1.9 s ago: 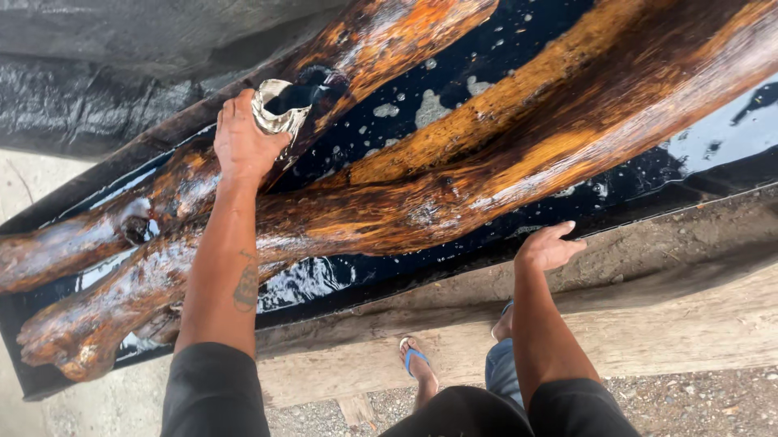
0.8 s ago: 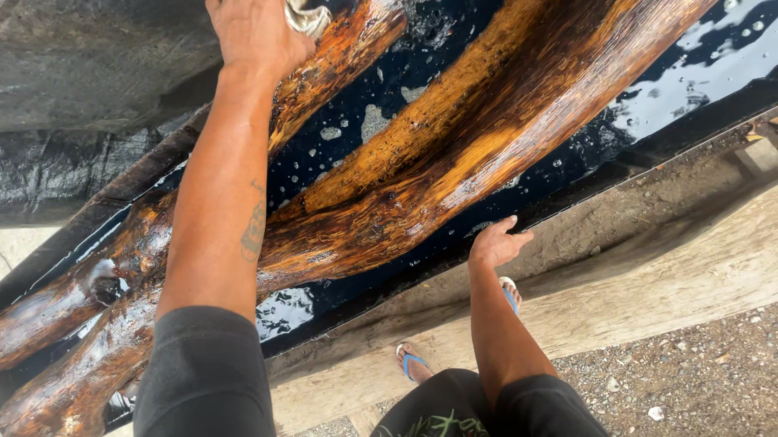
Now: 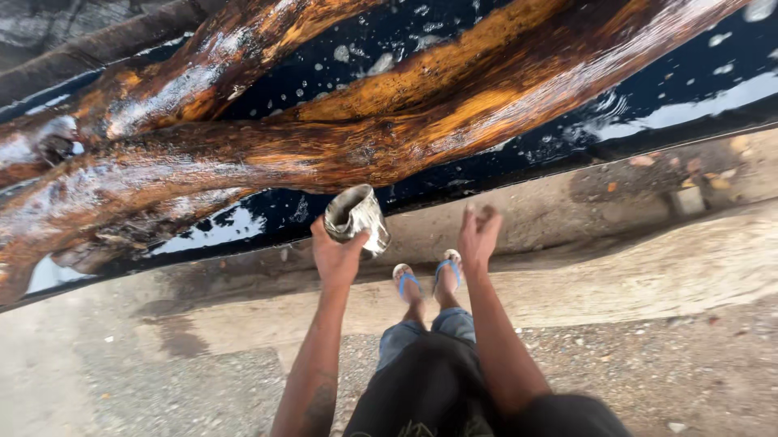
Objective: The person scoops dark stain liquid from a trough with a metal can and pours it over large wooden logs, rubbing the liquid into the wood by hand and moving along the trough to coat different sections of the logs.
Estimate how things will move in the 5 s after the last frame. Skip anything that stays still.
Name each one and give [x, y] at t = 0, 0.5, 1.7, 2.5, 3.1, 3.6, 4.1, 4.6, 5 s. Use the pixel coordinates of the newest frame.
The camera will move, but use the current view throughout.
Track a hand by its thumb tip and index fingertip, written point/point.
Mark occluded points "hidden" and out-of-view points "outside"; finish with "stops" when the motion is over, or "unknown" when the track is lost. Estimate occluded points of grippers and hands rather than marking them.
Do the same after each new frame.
dented metal can: [357, 218] [399, 199] [682, 87] [633, 109] outside outside outside [681, 114] [637, 121]
left hand: [369, 229]/[330, 211] [419, 218]/[376, 202] [389, 202]/[392, 213] [395, 205]/[397, 226] [399, 206]/[397, 224] [400, 209]/[396, 228] stops
right hand: [466, 204]/[486, 201] [405, 234]/[434, 193] [687, 121]/[712, 62] [633, 132]/[642, 85] outside outside [777, 65]/outside [679, 123]/[676, 84] [646, 137]/[630, 101]

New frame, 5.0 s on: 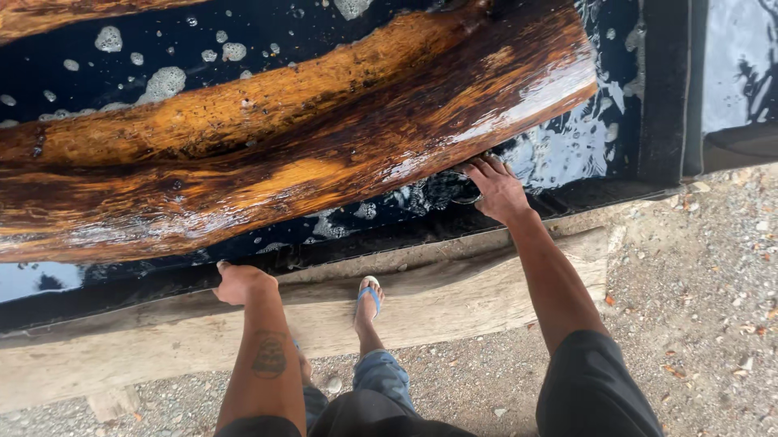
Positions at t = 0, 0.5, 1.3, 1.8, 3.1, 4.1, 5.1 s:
dented metal can: [472, 187] [552, 187] [611, 106] [509, 177] [483, 177] [526, 163] [208, 203]
left hand: [215, 265]/[215, 286] [241, 262]/[219, 272] [215, 262]/[219, 285] [220, 265]/[226, 280] [222, 259]/[228, 283] [242, 235]/[245, 263] [43, 307]/[59, 306]
right hand: [478, 203]/[467, 167] [542, 200]/[580, 161] [609, 114]/[665, 65] [488, 186]/[527, 122] [498, 192]/[495, 151] [526, 193]/[534, 123] [232, 234]/[196, 154]

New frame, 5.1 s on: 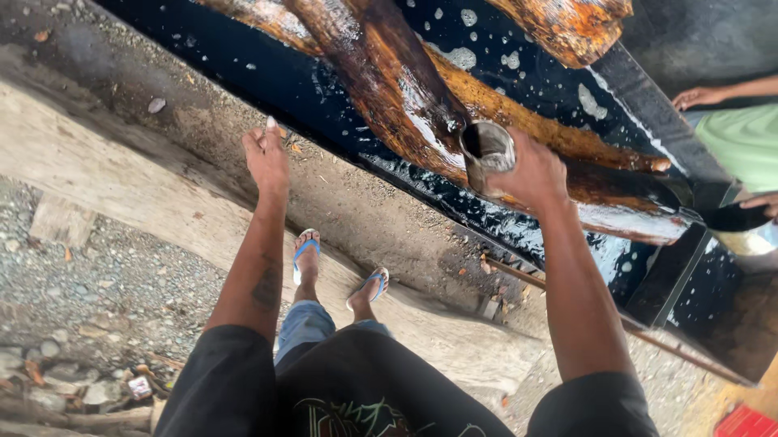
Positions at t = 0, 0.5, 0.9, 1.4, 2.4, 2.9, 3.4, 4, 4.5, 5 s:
dented metal can: [489, 157] [549, 254] [532, 248] [515, 244] [445, 124] [391, 106] [302, 101] [303, 116] [285, 100] [423, 142]
left hand: [271, 123]/[261, 128] [260, 104]/[237, 124] [250, 109]/[222, 123] [256, 108]/[227, 129] [225, 76]/[210, 101] outside/[134, 43] [124, 3]/[131, 44] [128, 12]/[131, 47] [123, 9]/[125, 44] [127, 16]/[129, 48]
right hand: [491, 183]/[510, 128] [552, 274]/[569, 241] [534, 262]/[551, 234] [517, 263]/[526, 231] [445, 129]/[468, 79] [382, 127]/[411, 75] [310, 134]/[323, 85] [298, 125]/[307, 77] [285, 131]/[311, 83] [407, 164]/[452, 133]

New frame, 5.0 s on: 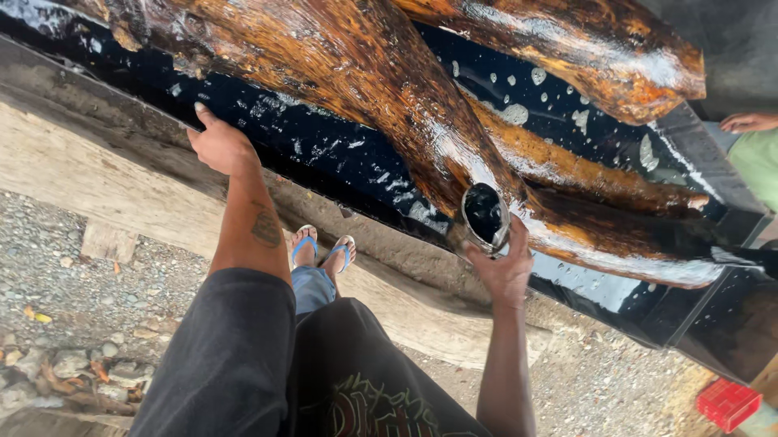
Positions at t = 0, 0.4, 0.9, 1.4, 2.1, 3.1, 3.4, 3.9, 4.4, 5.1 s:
dented metal can: [481, 221] [467, 193] [434, 124] [497, 236] [657, 144] [362, 158] [359, 169] [369, 171] [430, 193] [349, 117]
left hand: [194, 100]/[191, 120] [199, 101]/[195, 122] [197, 96]/[195, 124] [195, 100]/[195, 124] [193, 97]/[196, 119] [217, 194]/[210, 194] [326, 323]/[337, 266] outside [78, 309]/[49, 297] [35, 277]/[23, 263]
right hand: [466, 243]/[511, 214] [459, 206]/[495, 158] [430, 149]/[463, 84] [492, 243]/[524, 202] [634, 149]/[702, 111] [366, 188]/[379, 141] [353, 173]/[361, 125] [365, 198]/[394, 155] [419, 194]/[468, 164] [363, 107]/[388, 108]

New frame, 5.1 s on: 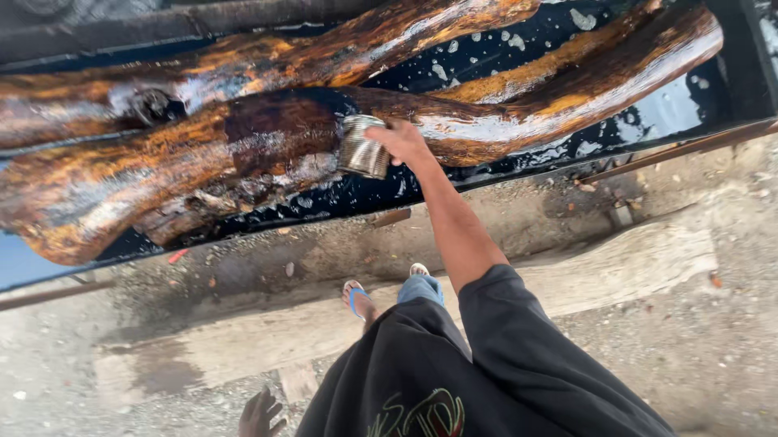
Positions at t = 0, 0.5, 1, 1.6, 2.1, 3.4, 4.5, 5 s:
dented metal can: [363, 147] [396, 148] [351, 218] [321, 206] [343, 198] [317, 137] [306, 57] [388, 7]
left hand: [281, 379]/[270, 382] [279, 383]/[265, 384] [342, 283]/[311, 263] [339, 232]/[291, 200] [337, 217]/[332, 178] [324, 159]/[288, 124] [298, 80]/[297, 35] [382, 39]/outside
right hand: [364, 132]/[379, 128] [411, 140]/[409, 143] [349, 238]/[370, 201] [322, 239]/[348, 210] [475, 191]/[463, 209] [476, 190]/[470, 206] stops

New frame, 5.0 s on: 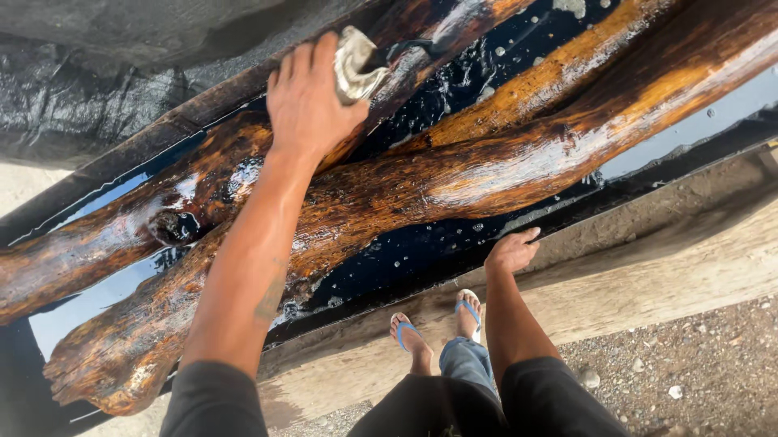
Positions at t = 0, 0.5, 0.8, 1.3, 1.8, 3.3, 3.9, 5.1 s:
dented metal can: [355, 68] [376, 270] [379, 267] [406, 252] [402, 254] hidden [393, 36] outside
left hand: [360, 107]/[329, 39] [378, 295]/[352, 258] [376, 288]/[370, 252] [403, 276]/[387, 242] [407, 282]/[370, 242] unknown
right hand: [540, 224]/[538, 238] [541, 220]/[539, 240] [541, 221]/[542, 242] [535, 223]/[539, 240] [532, 223]/[536, 239] [526, 227]/[527, 245] [534, 224]/[534, 239] [446, 368]/[444, 368]

